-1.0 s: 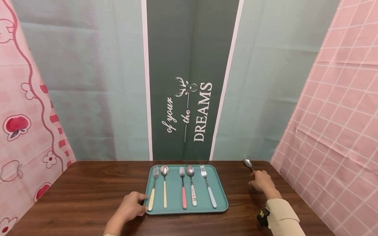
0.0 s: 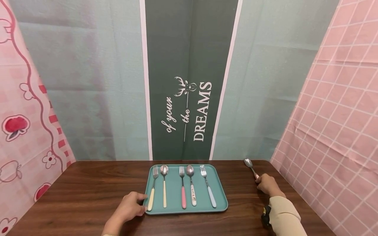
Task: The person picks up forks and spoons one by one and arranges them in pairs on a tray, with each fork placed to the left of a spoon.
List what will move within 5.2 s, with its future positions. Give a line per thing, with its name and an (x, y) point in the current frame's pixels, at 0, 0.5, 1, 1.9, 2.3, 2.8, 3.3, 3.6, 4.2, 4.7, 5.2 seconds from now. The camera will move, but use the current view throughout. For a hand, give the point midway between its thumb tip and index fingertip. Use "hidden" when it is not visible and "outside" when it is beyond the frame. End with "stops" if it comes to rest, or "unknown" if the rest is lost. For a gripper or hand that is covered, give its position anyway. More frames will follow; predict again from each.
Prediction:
metal spoon with decorative pinkish handle: hidden hidden (256, 173) (248, 174) (243, 175) (235, 175) (225, 180) (220, 182) (217, 185) (216, 185) hidden

